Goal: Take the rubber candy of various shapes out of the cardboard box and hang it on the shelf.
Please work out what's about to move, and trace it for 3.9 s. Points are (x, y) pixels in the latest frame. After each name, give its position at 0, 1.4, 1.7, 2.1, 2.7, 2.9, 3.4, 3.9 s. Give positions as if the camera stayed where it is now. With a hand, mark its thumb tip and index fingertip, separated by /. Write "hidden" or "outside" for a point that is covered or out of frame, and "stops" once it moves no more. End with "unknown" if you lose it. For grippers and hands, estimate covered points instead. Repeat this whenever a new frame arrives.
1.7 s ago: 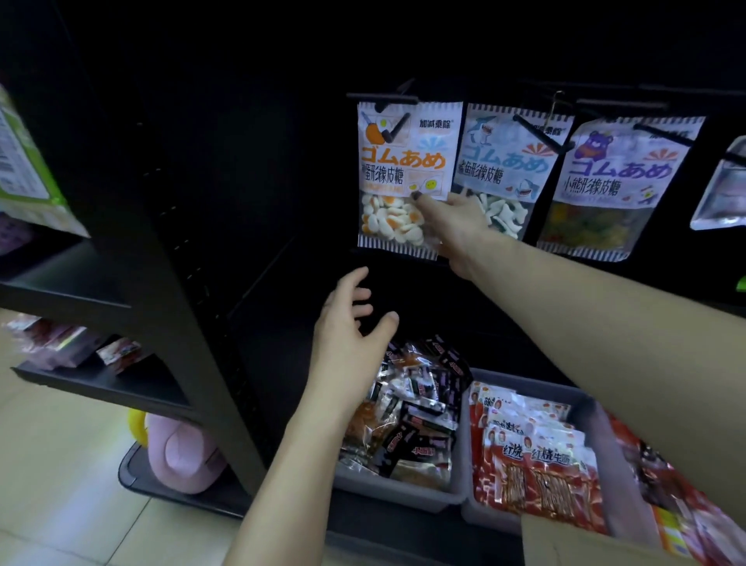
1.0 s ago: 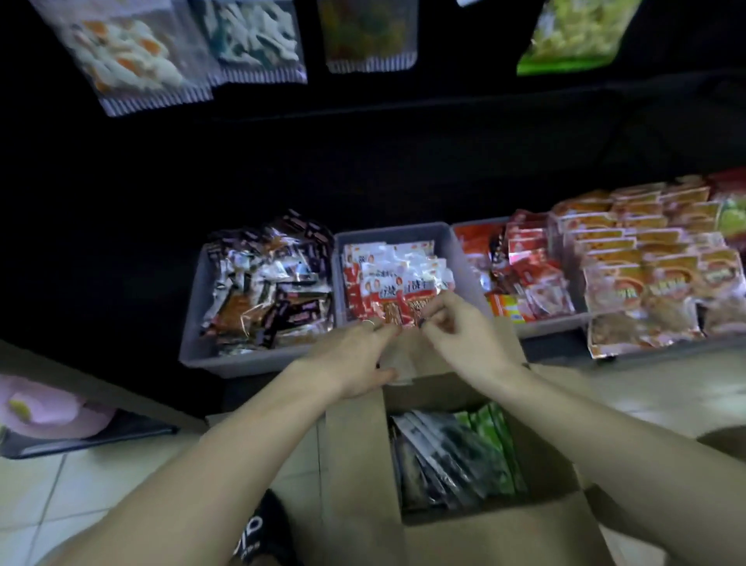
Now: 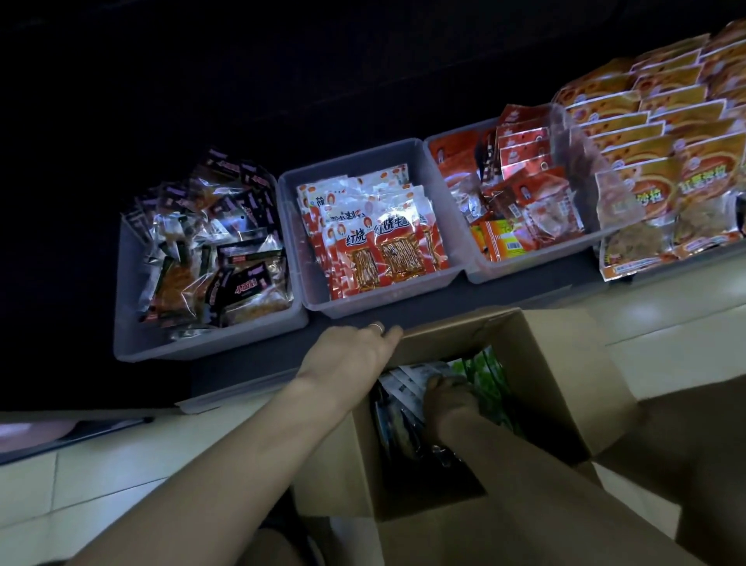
blue bag of shark-shaped gummies: (410, 391) (357, 521) (92, 396) outside hidden hidden hidden hidden
brown cardboard box: (460, 426) (318, 360) stops
left hand: (352, 350)/(394, 315) (274, 368)/(312, 326) (140, 260)/(231, 261) outside/(69, 145) outside outside outside outside
right hand: (427, 423)/(447, 368) (417, 396)/(396, 369) (210, 280)/(222, 236) (38, 53)/outside outside outside outside outside

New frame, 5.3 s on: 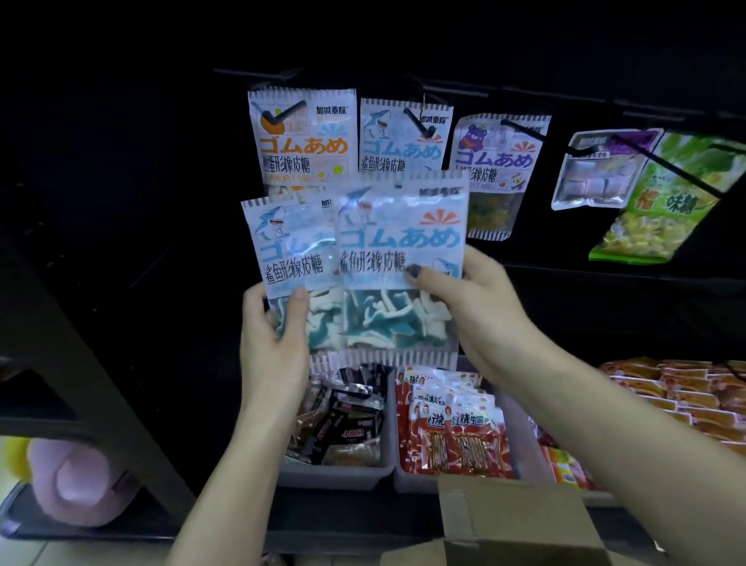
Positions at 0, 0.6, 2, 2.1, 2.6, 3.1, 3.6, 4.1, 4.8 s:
blue bag of shark-shaped gummies: (399, 271) (418, 229) (433, 110) (433, 110) (433, 110) (433, 110) (433, 110) hidden hidden
blue bag of shark-shaped gummies: (303, 278) (321, 284) (389, 253) (403, 246) (420, 226) (425, 235) (422, 227) (403, 178) (415, 254)
left hand: (297, 289)/(289, 273) (308, 292)/(299, 275) (366, 265)/(356, 247) (376, 257)/(365, 240) (393, 234)/(388, 216) (397, 240)/(387, 221) (395, 231)/(381, 222) (383, 188)/(363, 186) (451, 454)/(432, 428)
right hand: (411, 276)/(407, 260) (426, 235)/(420, 220) (449, 209)/(422, 229) (435, 224)/(423, 226) (447, 210)/(431, 205) (452, 216)/(436, 211) (447, 208)/(433, 208) (416, 176)/(415, 185) (499, 444)/(501, 438)

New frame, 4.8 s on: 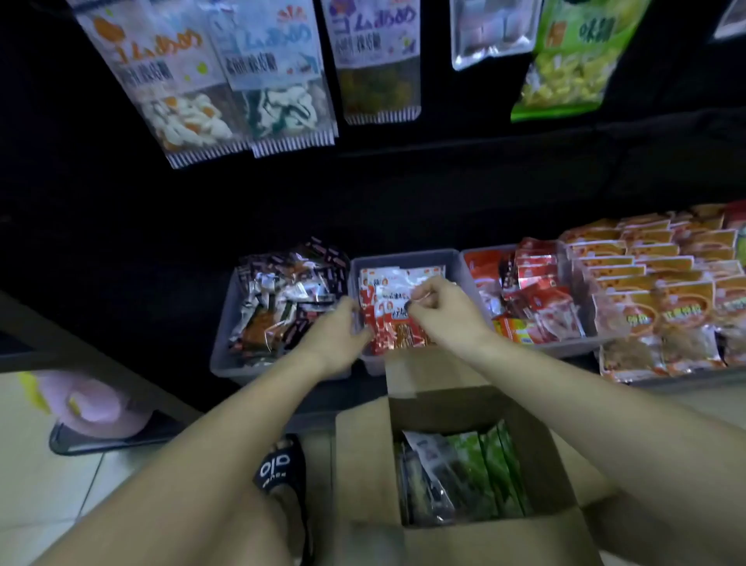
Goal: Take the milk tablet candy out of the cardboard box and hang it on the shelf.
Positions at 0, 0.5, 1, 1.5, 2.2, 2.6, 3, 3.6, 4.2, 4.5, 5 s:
purple bag of bear-shaped gummies: (441, 473) (434, 458) (438, 458) (458, 439) (397, 367) (376, 331) (377, 312) (387, 319) (390, 322) (393, 340) (472, 268)
silver pouch of milk tablet candy: hidden hidden hidden hidden hidden hidden hidden (416, 490) (452, 445) (479, 387) (458, 320)
silver pouch of milk tablet candy: hidden hidden hidden hidden hidden hidden hidden hidden (482, 469) (488, 447) hidden
left hand: (373, 327)/(361, 310) (382, 404)/(415, 378) (379, 401)/(413, 376) (407, 419)/(414, 373) (387, 355)/(381, 345) (371, 322)/(361, 316) (376, 308)/(368, 304) (387, 314)/(379, 304) (382, 316)/(348, 268) (378, 322)/(354, 259) (411, 265)/(456, 289)
right hand: (409, 309)/(411, 304) (445, 485)/(436, 463) (446, 496)/(439, 482) (494, 461)/(482, 451) (441, 426)/(448, 414) (410, 467)/(417, 456) (395, 459)/(416, 441) (424, 463)/(435, 455) (488, 438)/(476, 433) (529, 407)/(502, 382) (503, 358)/(482, 326)

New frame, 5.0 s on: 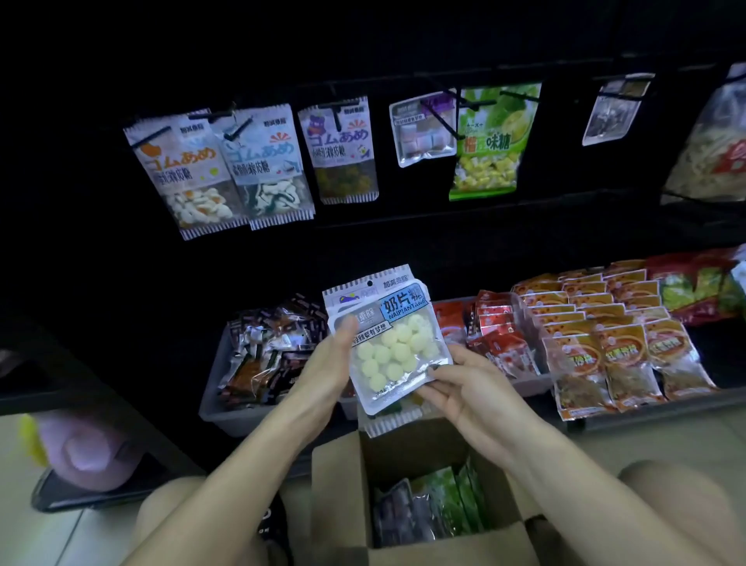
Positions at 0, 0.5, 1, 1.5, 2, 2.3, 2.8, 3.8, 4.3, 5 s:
purple bag of bear-shaped gummies: (373, 301) (353, 248) (336, 192) (337, 170) (339, 166) (341, 155) (341, 159) (353, 137) (353, 137) hidden
silver pouch of milk tablet candy: (392, 345) (356, 298) (333, 233) (331, 202) (333, 196) (328, 188) (321, 210) (527, 149) outside outside
silver pouch of milk tablet candy: hidden hidden hidden hidden hidden hidden (317, 220) (454, 160) (592, 26) outside
left hand: (353, 306)/(389, 323) (348, 280)/(356, 270) (325, 219)/(333, 215) (329, 185)/(333, 181) (330, 181)/(336, 177) (327, 172)/(335, 177) (317, 197)/(319, 201) (495, 134)/(495, 141) (645, 5)/outside outside
right hand: (428, 374)/(412, 351) (418, 273)/(410, 268) (371, 204)/(361, 217) (373, 173)/(355, 179) (377, 163)/(357, 173) (372, 157)/(361, 180) (362, 138)/(358, 155) (542, 160)/(519, 176) (727, 36)/(711, 17) outside

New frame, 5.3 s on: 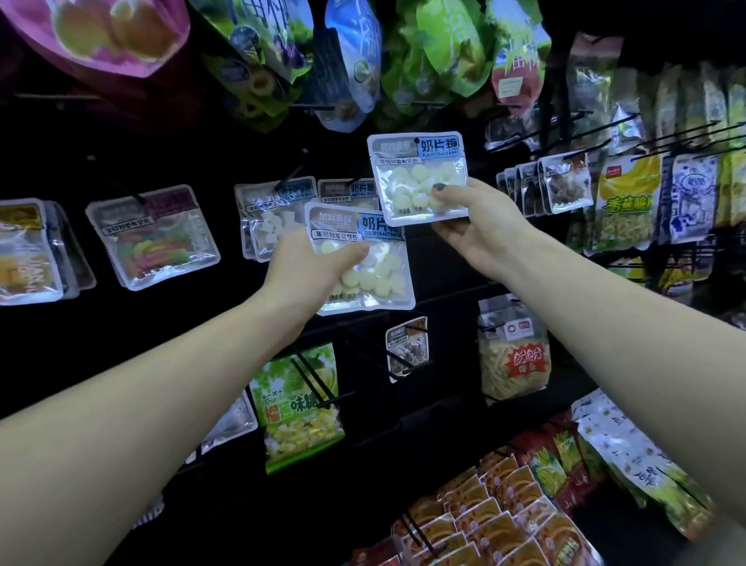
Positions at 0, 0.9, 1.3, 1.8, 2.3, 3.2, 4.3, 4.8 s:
silver pouch of milk tablet candy: (420, 177) (383, 197) (355, 209) (375, 227) stops
silver pouch of milk tablet candy: (361, 258) (341, 277) (305, 289) (333, 250) (420, 180) (415, 170) (421, 156) (415, 177)
left hand: (380, 232)/(347, 235) (347, 263)/(339, 263) (308, 277)/(301, 274) (340, 228)/(314, 230) (396, 206)/(390, 202) (393, 197)/(397, 196) (400, 172)/(402, 172) (395, 207)/(398, 202)
right hand: (433, 198)/(431, 182) (397, 211)/(404, 208) (363, 222)/(374, 222) (387, 218)/(378, 256) (447, 198)/(435, 186) (444, 187)/(438, 176) (454, 164)/(447, 162) (446, 192)/(438, 186)

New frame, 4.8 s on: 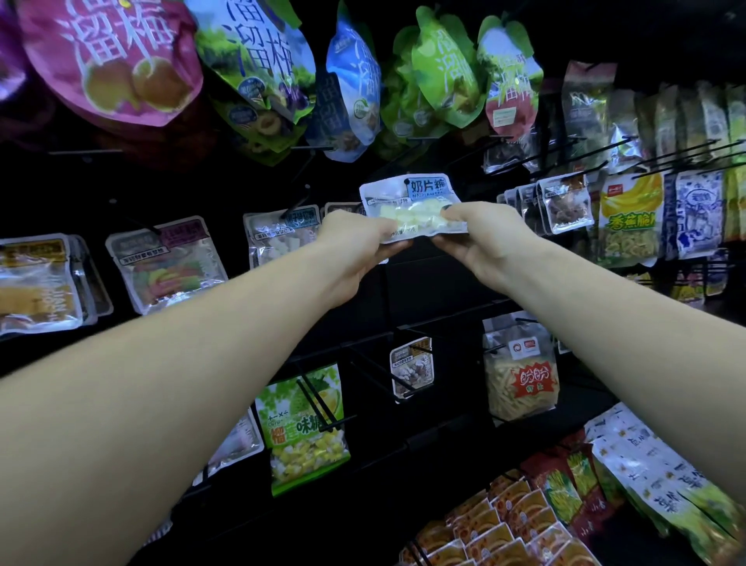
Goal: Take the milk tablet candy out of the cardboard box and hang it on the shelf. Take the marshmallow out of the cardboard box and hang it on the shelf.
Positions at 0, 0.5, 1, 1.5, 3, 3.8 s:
silver pouch of milk tablet candy: (413, 207) (421, 205) (418, 193) (414, 199) (361, 233) hidden
left hand: (394, 236)/(397, 230) (397, 232)/(401, 232) (395, 217)/(403, 220) (390, 221)/(396, 220) (302, 282)/(310, 288) outside
right hand: (442, 221)/(435, 214) (453, 218)/(448, 208) (447, 205)/(438, 199) (442, 208)/(435, 204) (391, 259)/(407, 268) outside

